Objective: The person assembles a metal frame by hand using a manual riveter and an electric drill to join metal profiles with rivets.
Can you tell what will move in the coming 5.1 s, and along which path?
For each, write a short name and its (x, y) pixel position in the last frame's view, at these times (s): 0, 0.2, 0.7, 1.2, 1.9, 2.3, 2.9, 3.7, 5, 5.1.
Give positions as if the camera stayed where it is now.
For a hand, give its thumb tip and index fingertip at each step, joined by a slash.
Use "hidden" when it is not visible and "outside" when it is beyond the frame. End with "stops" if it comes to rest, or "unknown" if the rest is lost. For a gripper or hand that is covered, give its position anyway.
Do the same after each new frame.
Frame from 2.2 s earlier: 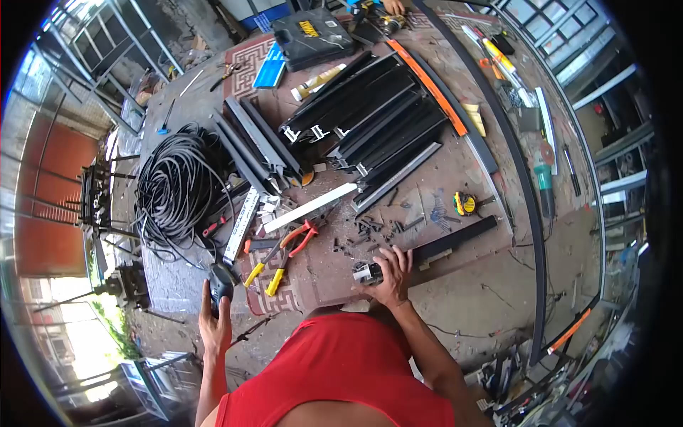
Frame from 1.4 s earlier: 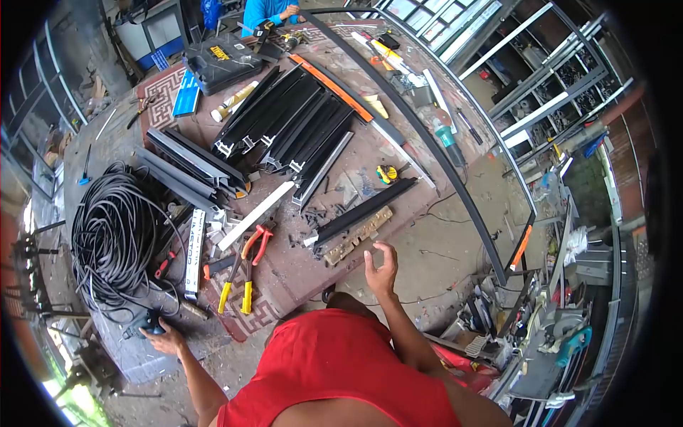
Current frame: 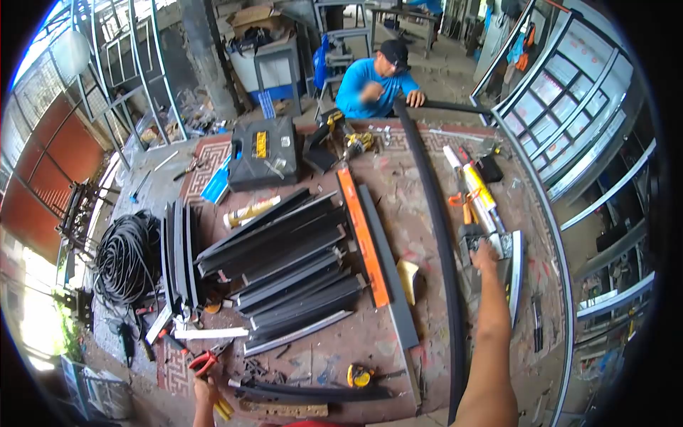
yellow-handled hand riveter: (215, 396) (217, 390) (220, 390) (223, 392) (201, 400) (151, 388) (121, 383) outside outside outside
small silver blind rivet: hidden hidden hidden hidden hidden (165, 348) (167, 367) (170, 416) (180, 423) (182, 424)
left hand: (209, 374)/(202, 374) (222, 367)/(217, 367) (219, 373)/(212, 372) (214, 374)/(206, 376) (185, 392)/(197, 397) (137, 386)/(143, 393) (107, 392)/(107, 387) outside outside outside
right hand: (470, 252)/(482, 242) (471, 252)/(475, 244) (480, 240)/(481, 240) (494, 237)/(491, 235) (186, 355)/(186, 353) (162, 344)/(164, 342) (162, 361)/(164, 359) (163, 415)/(165, 411) (181, 424)/(176, 418) (185, 426)/(179, 419)

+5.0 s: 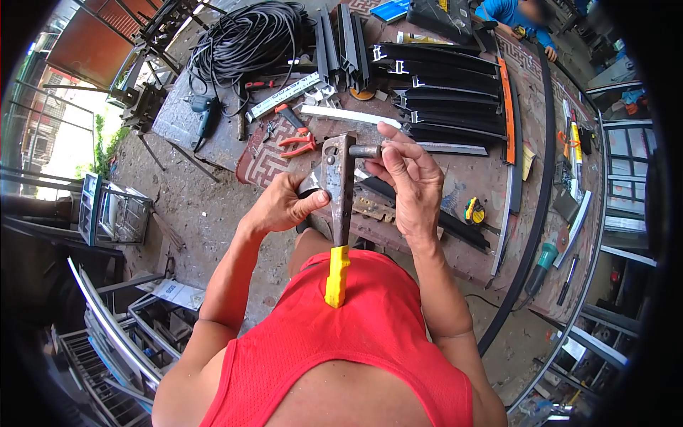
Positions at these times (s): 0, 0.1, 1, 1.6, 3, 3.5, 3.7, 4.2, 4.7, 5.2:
yellow-handled hand riveter: (336, 211) (337, 210) (317, 207) (326, 227) (322, 230) (326, 229) (330, 231) stops
black metal profile: (438, 213) (438, 213) (424, 210) (416, 219) (416, 225) (418, 219) stops
small silver blind rivet: (385, 152) (389, 154) (361, 173) (363, 196) hidden hidden hidden hidden hidden hidden
left hand: (333, 198)/(315, 205) (334, 199)/(314, 206) (334, 186)/(324, 194) (335, 227)/(326, 215) (315, 257)/(305, 255) (319, 254)/(307, 249) (310, 261)/(297, 245) (326, 257)/(310, 259) (329, 257)/(316, 256) (329, 258)/(316, 252)
right hand: (392, 150)/(384, 142) (401, 154)/(385, 146) (393, 200)/(395, 187) (369, 212)/(373, 195) (364, 216)/(374, 196) (351, 211)/(341, 227) (358, 190)/(339, 204) (362, 192)/(343, 206) (367, 192)/(346, 207) (374, 191)/(349, 204)

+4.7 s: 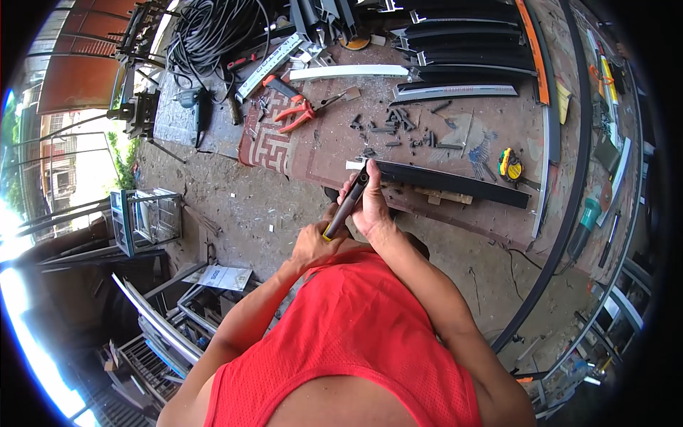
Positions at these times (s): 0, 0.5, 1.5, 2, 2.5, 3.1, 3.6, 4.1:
yellow-handled hand riveter: (346, 207) (347, 206) (260, 174) (261, 191) (220, 186) (270, 186) (249, 204) (282, 237)
small silver blind rivet: hidden hidden hidden (260, 110) hidden hidden (323, 137) (336, 150)
left hand: (347, 237)/(334, 236) (346, 239)/(333, 232) (210, 171)/(237, 184) (270, 174)/(269, 176) (224, 170)/(228, 164) (268, 206)/(255, 180) (246, 194)/(243, 198) (277, 209)/(275, 224)
right hand: (376, 161)/(355, 180) (384, 159)/(358, 176) (263, 123)/(266, 107) (260, 107)/(263, 106) (188, 144)/(192, 149) (334, 80)/(316, 85) (340, 137)/(332, 130) (356, 147)/(347, 139)

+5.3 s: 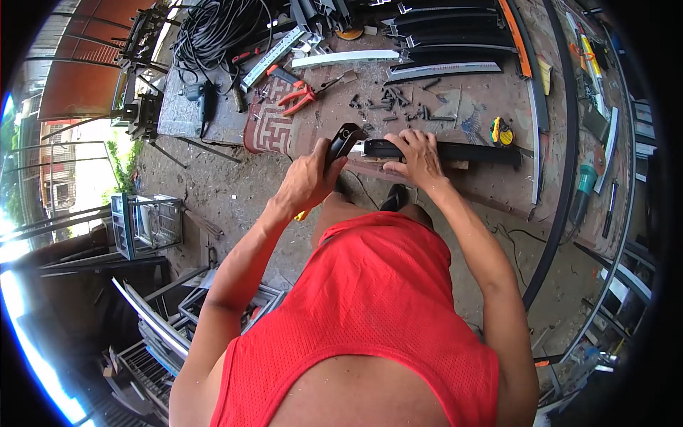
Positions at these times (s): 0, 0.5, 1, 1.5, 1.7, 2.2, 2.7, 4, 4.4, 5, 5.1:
yellow-handled hand riveter: (326, 169) (346, 160) (363, 157) (339, 169) (348, 178) (343, 175) (347, 182) (352, 172) (356, 172) (315, 119) (308, 104)
black metal profile: (440, 151) (448, 157) (451, 153) (453, 151) (456, 154) (459, 155) (458, 154) (458, 154) (458, 154) (445, 147) (449, 148)
left hand: (342, 161)/(327, 152) (357, 161)/(342, 153) (371, 162)/(359, 151) (366, 151)/(347, 140) (365, 185)/(351, 174) (349, 199)/(327, 209) (334, 210)/(322, 186) (345, 203)/(327, 196) (355, 203)/(339, 205) (304, 137)/(288, 129) (296, 122)/(281, 110)
right hand: (387, 165)/(389, 137) (386, 166)/(399, 138) (386, 162)/(398, 135) (386, 162)/(399, 133) (387, 163)/(399, 136) (391, 165)/(402, 137) (376, 134)/(354, 153) (384, 136)/(356, 154) (389, 133)/(360, 152) (491, 140)/(485, 157) (499, 144)/(489, 157)

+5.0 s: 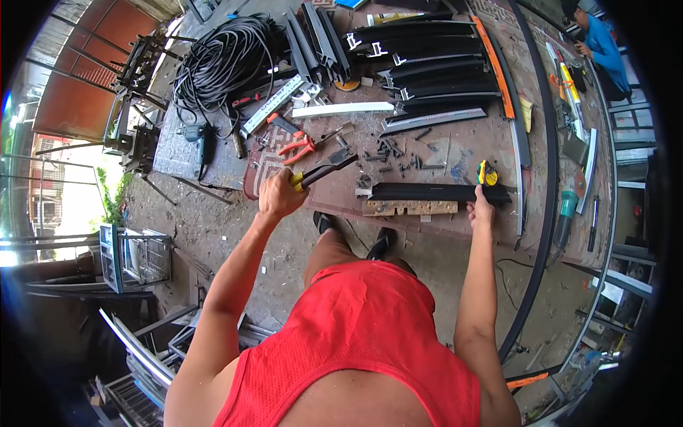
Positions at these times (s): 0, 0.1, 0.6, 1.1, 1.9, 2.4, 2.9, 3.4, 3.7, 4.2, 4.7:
yellow-handled hand riveter: (318, 172) (312, 156) (290, 132) (286, 136) stops
black metal profile: (435, 192) (439, 193) (567, 121) (428, 204) (400, 194) (392, 196) (398, 189) stops
flat file with red and black handle: (261, 95) (261, 95) (261, 95) (261, 95) (261, 95) (261, 95) (261, 95) (261, 95) (261, 95) (261, 96) (321, 136)
small silver angle bracket: hidden hidden hidden hidden (246, 131) (269, 143) (325, 160) (345, 177) (351, 170) (381, 159) (401, 113)
drilled wooden block: (410, 208) (410, 208) (410, 208) (368, 204) (367, 157) stops
left hand: (307, 188)/(291, 180) (299, 174)/(285, 161) (312, 139)/(300, 126) (353, 196)/(352, 182) (251, 133)/(246, 123) (271, 150)/(267, 130) (326, 171)/(320, 157) (329, 176)/(329, 172) (328, 162)/(329, 156) (250, 102)/(257, 88) (284, 187)/(297, 155)
right hand: (478, 182)/(472, 198) (485, 185)/(475, 197) (554, 120)/(585, 82) (405, 218)/(402, 189) (352, 198)/(353, 169) (348, 200)/(346, 176) (370, 180)/(366, 163) (346, 178)/(347, 186) (354, 171)/(354, 173) (395, 159)/(373, 163) (417, 108)/(398, 125)

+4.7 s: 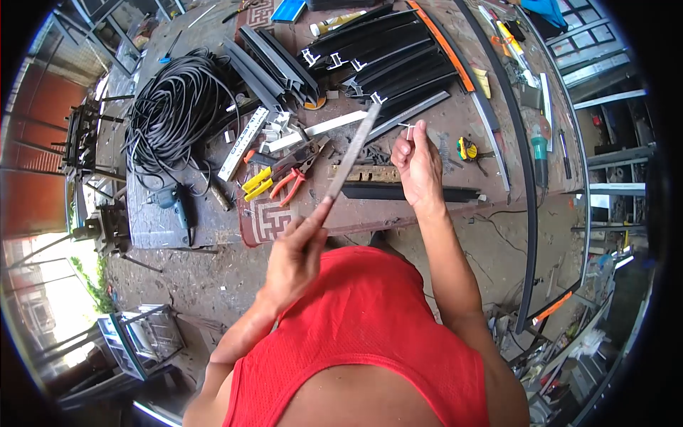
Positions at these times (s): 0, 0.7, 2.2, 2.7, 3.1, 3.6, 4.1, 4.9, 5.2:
black metal profile: (406, 192) (406, 192) (409, 196) (412, 177) (414, 181) (412, 182) (411, 183) (404, 180) (399, 179)
flat file with red and black handle: (343, 173) (386, 158) (230, 178) stops
small silver angle bracket: (409, 129) (425, 123) (309, 182) (322, 169) (319, 176) (325, 172) (334, 176) stops
left hand: (321, 235)/(327, 200) (365, 217)/(376, 180) (317, 195)/(310, 175) (320, 179)/(320, 161) (318, 186)/(318, 169) (325, 181)/(330, 164) (331, 183)/(335, 168) (331, 182)/(335, 168) (338, 188)/(339, 170)
right hand: (422, 121)/(407, 141) (439, 117)/(423, 135) (359, 194)/(358, 184) (356, 182)/(351, 158) (357, 187)/(353, 162) (357, 185)/(351, 161) (347, 187)/(344, 163) (344, 184)/(342, 163) (340, 184)/(342, 165)

